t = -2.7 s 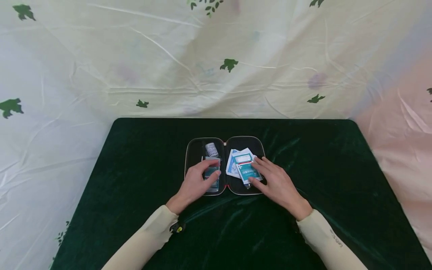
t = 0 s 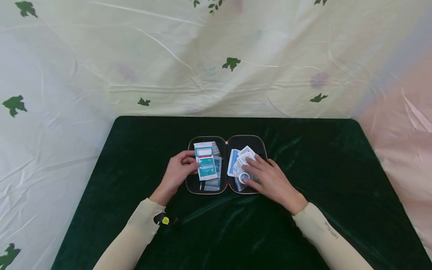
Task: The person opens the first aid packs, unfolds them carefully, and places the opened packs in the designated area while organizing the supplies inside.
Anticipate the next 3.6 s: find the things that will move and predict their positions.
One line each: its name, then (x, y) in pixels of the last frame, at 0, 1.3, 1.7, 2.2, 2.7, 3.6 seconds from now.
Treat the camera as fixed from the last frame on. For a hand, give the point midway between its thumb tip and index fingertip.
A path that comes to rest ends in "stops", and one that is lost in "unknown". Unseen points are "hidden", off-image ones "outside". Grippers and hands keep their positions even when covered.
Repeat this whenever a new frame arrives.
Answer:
teal and white sachet: (206, 161) (190, 167) (193, 169) (194, 170) (197, 172) hidden
left hand: (199, 158) (183, 161) (184, 163) (187, 167) (191, 168) unknown
right hand: (244, 174) (221, 174) (218, 176) unknown

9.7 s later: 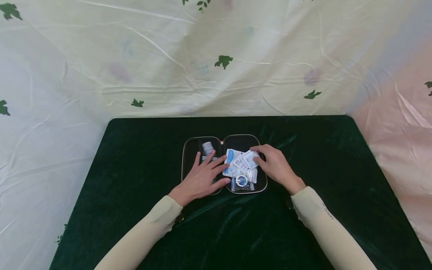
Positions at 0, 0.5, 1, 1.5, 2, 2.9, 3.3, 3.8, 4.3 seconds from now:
stack of white and blue packets: (238, 165) (238, 165) (241, 164) (240, 163) (239, 164) (234, 162) (215, 165) (203, 167) (205, 168)
tape roll in clear bag: (242, 181) (242, 181) (242, 181) (242, 179) (242, 177) (238, 173) (220, 175) (208, 178) (207, 179)
small white wipe packet: (250, 159) (247, 164) (247, 164) (246, 164) (246, 165) (240, 163) (223, 164) (210, 167) (211, 168)
left hand: (230, 172) (232, 170) (236, 171) (234, 171) (230, 166) (232, 158) (213, 160) (201, 164) (202, 168)
right hand: (253, 154) (251, 155) (251, 159) (247, 170) (246, 171) (241, 168) (224, 169) (213, 171) (212, 172)

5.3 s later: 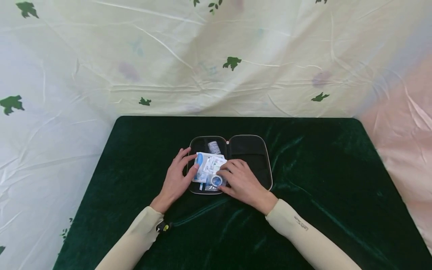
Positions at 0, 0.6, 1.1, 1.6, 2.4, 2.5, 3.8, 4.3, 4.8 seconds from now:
tape roll in clear bag: (217, 181) (234, 175) (246, 164) (243, 163) (243, 164) (243, 164) (243, 161) (242, 165) (242, 167)
left hand: (199, 160) (207, 154) (223, 149) (231, 147) (236, 152) (236, 152) (237, 171) stops
right hand: (218, 181) (237, 172) (248, 160) (245, 159) (246, 167) (246, 168) (246, 165) stops

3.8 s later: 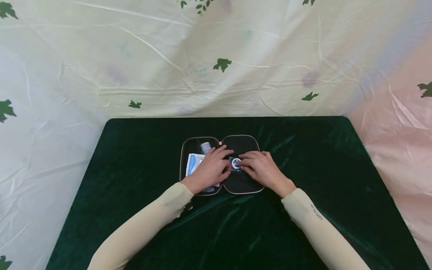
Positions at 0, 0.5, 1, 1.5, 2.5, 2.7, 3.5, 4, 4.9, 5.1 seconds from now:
tape roll in clear bag: (236, 163) (236, 166) (236, 168) (236, 176) stops
left hand: (230, 172) (230, 172) (230, 172) (231, 173) (231, 172) (231, 172) (223, 162) (207, 165) (210, 179) (210, 179)
right hand: (240, 167) (239, 167) (238, 165) (239, 170) (238, 173) (238, 173) (239, 168) (229, 168) (220, 169) (220, 170)

